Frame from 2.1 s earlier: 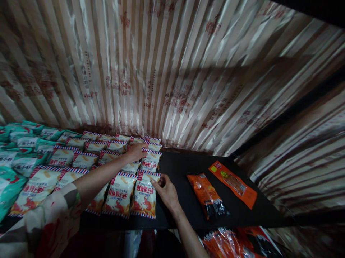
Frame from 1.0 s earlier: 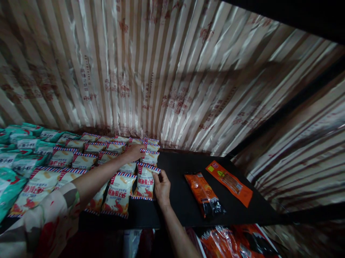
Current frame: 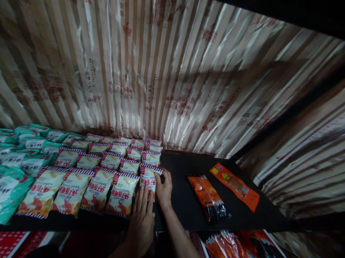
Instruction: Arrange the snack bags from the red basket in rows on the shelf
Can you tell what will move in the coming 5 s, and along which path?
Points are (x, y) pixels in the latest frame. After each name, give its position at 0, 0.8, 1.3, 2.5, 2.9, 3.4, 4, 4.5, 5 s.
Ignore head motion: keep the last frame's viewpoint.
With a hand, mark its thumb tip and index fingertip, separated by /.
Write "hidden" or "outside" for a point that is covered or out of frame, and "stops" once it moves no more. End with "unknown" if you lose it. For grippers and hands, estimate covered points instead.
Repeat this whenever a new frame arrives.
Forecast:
left hand: (147, 212)/(153, 193) (150, 197)/(148, 182) (150, 195)/(150, 179) (154, 201)/(155, 184) (138, 164)/(143, 161) (134, 146)/(136, 149) (130, 147)/(131, 151) stops
right hand: (157, 174)/(157, 172) (164, 161)/(162, 154) unknown

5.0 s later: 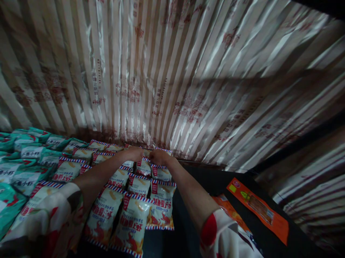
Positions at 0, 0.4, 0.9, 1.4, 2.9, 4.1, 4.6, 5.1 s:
shrimp snack bag with striped edges: (143, 166) (144, 165) (144, 163) (144, 162) (146, 158) stops
left hand: (139, 158)/(140, 161) (141, 155)/(142, 158) (144, 156)/(142, 155) (142, 154)/(141, 153) (140, 157)/(140, 154) (140, 153)/(142, 151) (133, 175)/(135, 178) (136, 181)/(136, 185)
right hand: (152, 161)/(149, 161) (151, 159)/(150, 160) (152, 155)/(150, 156) (152, 153)/(151, 154) (141, 177)/(138, 179) (142, 166)/(141, 164) stops

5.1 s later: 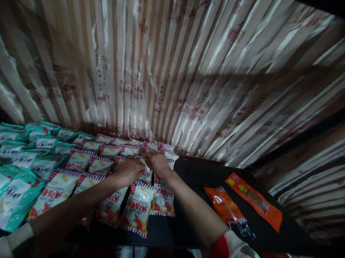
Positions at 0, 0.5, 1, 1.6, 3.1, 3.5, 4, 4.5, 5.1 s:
shrimp snack bag with striped edges: (137, 209) (137, 209) (137, 209) (137, 209) (140, 201) (140, 194) (140, 190) (141, 186) (143, 184)
left hand: (141, 171)/(141, 174) (140, 171)/(141, 174) (141, 171)/(141, 174) (140, 171)/(141, 173) (143, 167)/(139, 173) (146, 166)/(139, 171) (142, 172)/(142, 167) (139, 216)/(145, 199) (149, 202)/(150, 186)
right hand: (146, 158)/(145, 159) (152, 159)/(150, 158) (153, 160)/(151, 161) (153, 163)/(151, 161) (153, 186)/(148, 183) (153, 181)/(149, 179) (152, 178)/(147, 176) (152, 178)/(147, 174) (160, 199)/(174, 184)

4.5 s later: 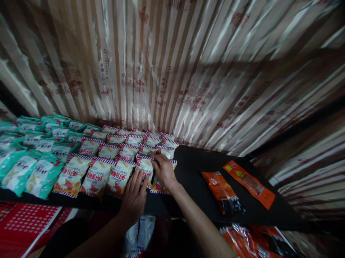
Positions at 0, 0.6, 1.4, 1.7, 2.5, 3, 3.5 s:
shrimp snack bag with striped edges: (160, 181) (160, 181) (164, 173) (163, 173) (164, 177) stops
left hand: (143, 191)/(148, 178) (151, 181)/(152, 168) (153, 180)/(153, 167) (154, 180)/(155, 167) (165, 183)/(167, 170) stops
right hand: (153, 161)/(149, 158) (161, 179)/(173, 167) (164, 176)/(173, 165) (167, 173)/(174, 163) (178, 152)/(175, 146) (183, 146)/(176, 142) unknown

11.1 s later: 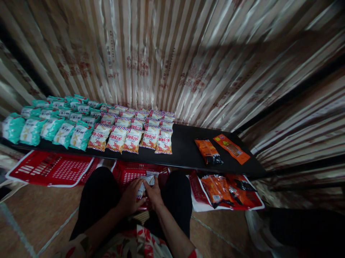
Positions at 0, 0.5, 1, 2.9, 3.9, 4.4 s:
shrimp snack bag with striped edges: (143, 187) (141, 182) (137, 190) (146, 176) (152, 160) (152, 147)
left hand: (143, 199)/(144, 182) (139, 186)/(141, 178) (138, 183)/(140, 187) (145, 179)/(144, 175) (148, 165)/(146, 158) (144, 168)/(146, 157)
right hand: (145, 181)/(154, 175) (145, 180)/(149, 174) (144, 185)/(141, 177) (151, 176)/(149, 176) (154, 167)/(155, 161) (155, 153)/(159, 148)

